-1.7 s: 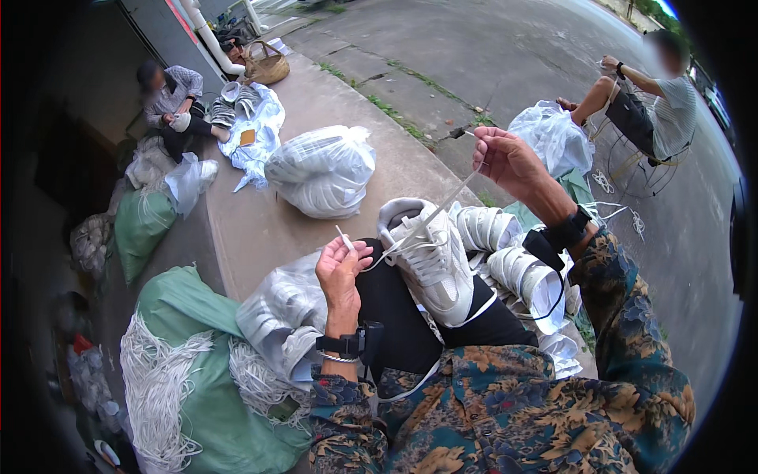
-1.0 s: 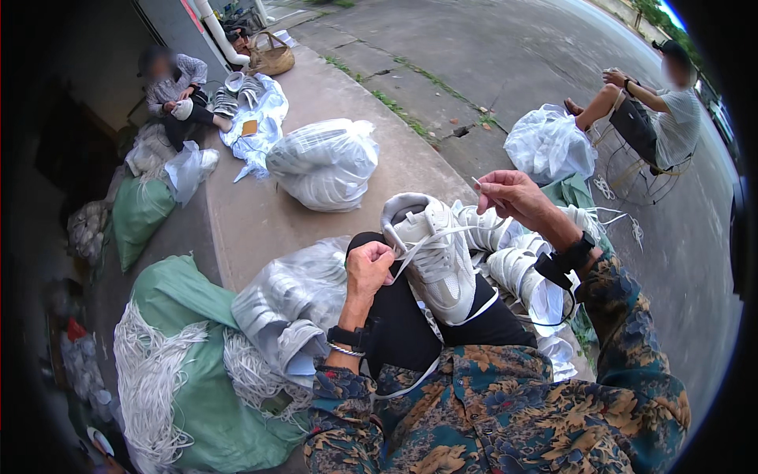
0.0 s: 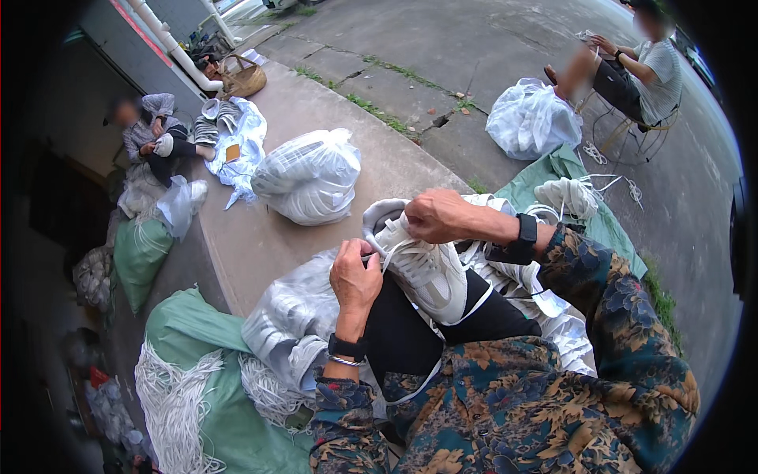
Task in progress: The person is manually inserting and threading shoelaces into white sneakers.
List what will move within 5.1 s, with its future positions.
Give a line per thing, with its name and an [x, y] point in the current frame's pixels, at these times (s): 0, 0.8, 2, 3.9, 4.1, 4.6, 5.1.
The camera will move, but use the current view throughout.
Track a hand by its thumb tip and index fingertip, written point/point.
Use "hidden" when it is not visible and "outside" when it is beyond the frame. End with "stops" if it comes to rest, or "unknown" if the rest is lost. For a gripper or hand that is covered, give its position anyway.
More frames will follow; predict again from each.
white sneaker: [418, 261] [424, 261] [428, 212] hidden hidden hidden hidden
white sneaker: hidden hidden [453, 284] [428, 249] [443, 249] [434, 259] [422, 259]
white shoelace: [409, 250] [418, 226] [443, 195] hidden hidden hidden hidden
left hand: [375, 252]/[366, 250] [434, 251]/[429, 239] [391, 261]/[387, 254] [389, 235]/[374, 237] [413, 244]/[383, 239] [450, 295]/[414, 274] [452, 287]/[409, 281]
right hand: [417, 227]/[419, 221] [422, 232]/[413, 222] [440, 181]/[435, 183] [440, 179]/[430, 191] [410, 187]/[403, 174] [403, 216]/[386, 200] [466, 283]/[465, 261]

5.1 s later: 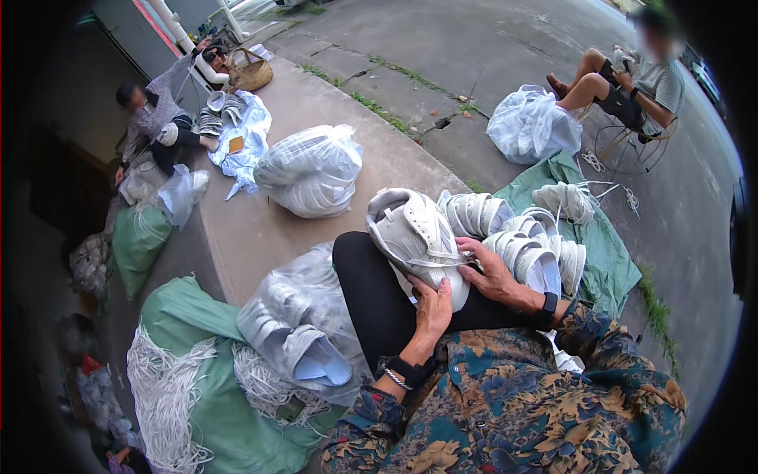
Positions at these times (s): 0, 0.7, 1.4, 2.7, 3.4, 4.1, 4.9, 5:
white shoelace: [438, 261] [456, 326] [344, 282] [430, 249] [414, 251] [411, 256] [429, 250] [425, 248]
left hand: [448, 276]/[407, 270] [443, 304]/[442, 297] [175, 310]/[189, 310] [243, 375]/[244, 378] [376, 214]/[384, 217] [375, 220]/[382, 226] [230, 407]/[232, 408] [241, 412]/[244, 414]
right hand: [462, 273]/[462, 251] [491, 298]/[475, 310] [466, 275]/[442, 270] [669, 208]/[669, 205] [410, 225]/[416, 181] [413, 223]/[413, 189] [684, 145]/[680, 137] [689, 156]/[686, 150]

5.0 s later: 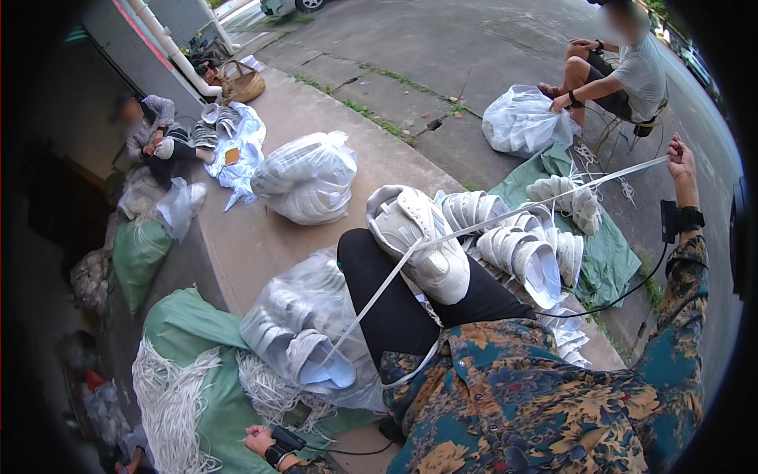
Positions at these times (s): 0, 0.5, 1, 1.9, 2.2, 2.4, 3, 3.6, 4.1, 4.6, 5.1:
white shoelace: [420, 245] [419, 247] [419, 252] [416, 250] [417, 250] [413, 250] [397, 272] [381, 265] [412, 237] [421, 248] [382, 269]
left hand: [247, 425]/[250, 426] [334, 293]/[340, 290] [396, 262]/[395, 265] [393, 256]/[390, 260] [394, 257]/[391, 259] [389, 256]/[385, 248] [386, 260]/[384, 255] [438, 253]/[440, 256] [415, 229]/[416, 233] [416, 236]/[415, 235] [352, 275]/[351, 279]
right hand: [675, 137]/[672, 131] [660, 223]/[659, 221] [627, 267]/[626, 267] [434, 229]/[432, 221] [429, 225]/[420, 213] [422, 220]/[419, 213] [399, 251]/[398, 245] [431, 229]/[415, 223] [439, 225]/[424, 222] [434, 229]/[420, 222] [392, 248]/[381, 245]

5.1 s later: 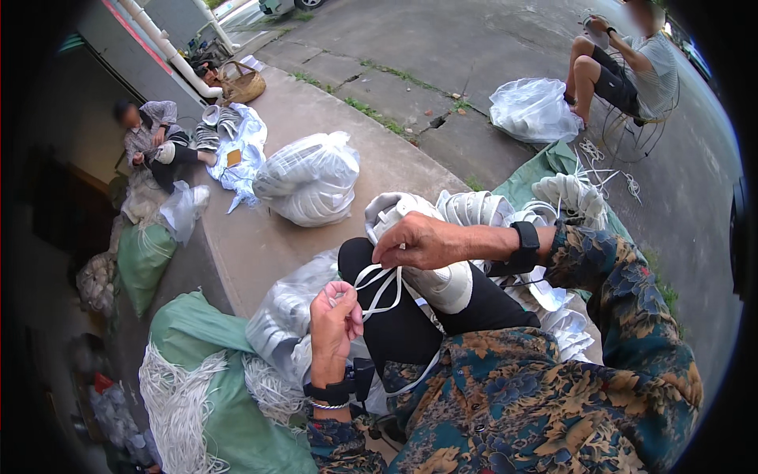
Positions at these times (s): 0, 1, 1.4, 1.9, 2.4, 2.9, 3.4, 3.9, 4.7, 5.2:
white shoelace: [381, 282] [403, 261] [393, 263] [407, 246] [410, 250] [408, 257] [409, 250] [405, 245] [399, 254] [410, 241]
left hand: [352, 288]/[351, 292] [249, 391]/[259, 393] [406, 283]/[397, 276] [386, 276]/[384, 274] [400, 263]/[396, 257] [402, 269]/[401, 274] [412, 254]/[410, 243] [383, 267]/[379, 258] [398, 273]/[387, 267] [388, 273]/[382, 268]
right hand: [390, 262]/[379, 258] [427, 223]/[425, 224] [419, 238]/[419, 230] [446, 178]/[449, 171] [443, 243]/[432, 235] [437, 250]/[429, 243] [429, 243]/[425, 233] [430, 236]/[429, 228] [421, 246]/[414, 236] [440, 216]/[442, 208]

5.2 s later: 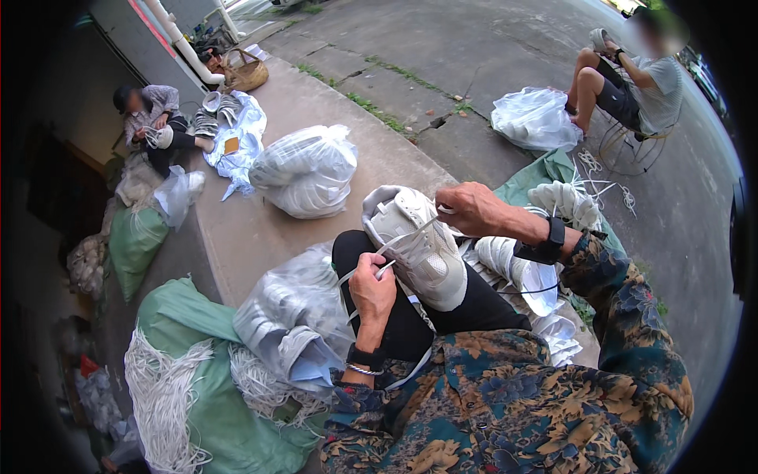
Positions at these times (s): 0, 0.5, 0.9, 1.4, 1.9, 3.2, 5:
white shoelace: [409, 236] [417, 231] [417, 237] [392, 250] [422, 234] [385, 265] [438, 250]
left hand: [384, 267]/[379, 261] [348, 248]/[355, 245] [399, 248]/[386, 254] [370, 250]/[372, 251] [387, 256]/[390, 259] [375, 256]/[377, 247] [401, 228]/[408, 228]
right hand: [441, 213]/[443, 205] [574, 92]/[565, 90] [537, 160]/[534, 163] [416, 237]/[416, 229] [597, 141]/[593, 139] [388, 249]/[391, 243] [585, 197]/[583, 197]

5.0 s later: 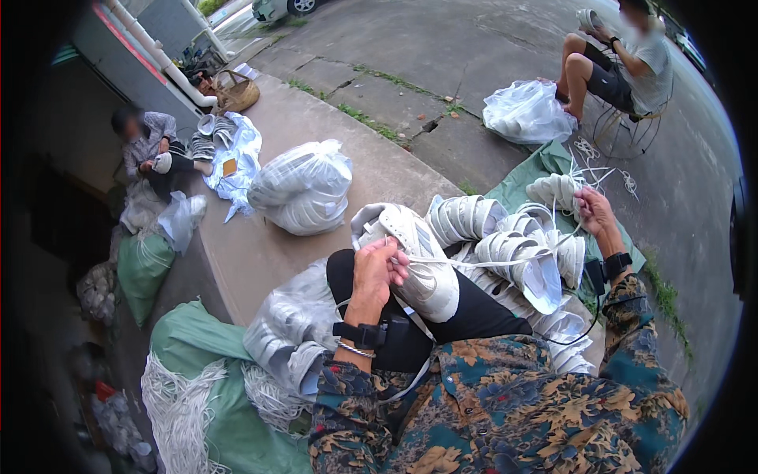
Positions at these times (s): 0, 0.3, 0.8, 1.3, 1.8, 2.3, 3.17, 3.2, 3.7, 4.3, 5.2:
white shoelace: [431, 261] [421, 259] [402, 254] [415, 259] [407, 264] [387, 286] [397, 271] [396, 272] [395, 268] [386, 265] [385, 271]
left hand: [390, 244]/[397, 243] [393, 246]/[401, 244] [399, 252]/[399, 239] [397, 249]/[400, 241] [394, 241]/[393, 239] [362, 281]/[362, 284] [383, 255]/[376, 256] [382, 255]/[376, 256] [382, 255]/[376, 257] [361, 276]/[356, 274] [378, 288]/[380, 288]
right hand: [580, 189]/[578, 188] [437, 232]/[435, 238] [415, 241]/[416, 239] [410, 237]/[390, 228] [408, 239]/[403, 232] [371, 266]/[363, 260] [401, 242]/[395, 238] [401, 243]/[396, 238] [401, 244]/[394, 236] [387, 239]/[387, 236] [382, 234]/[378, 228]

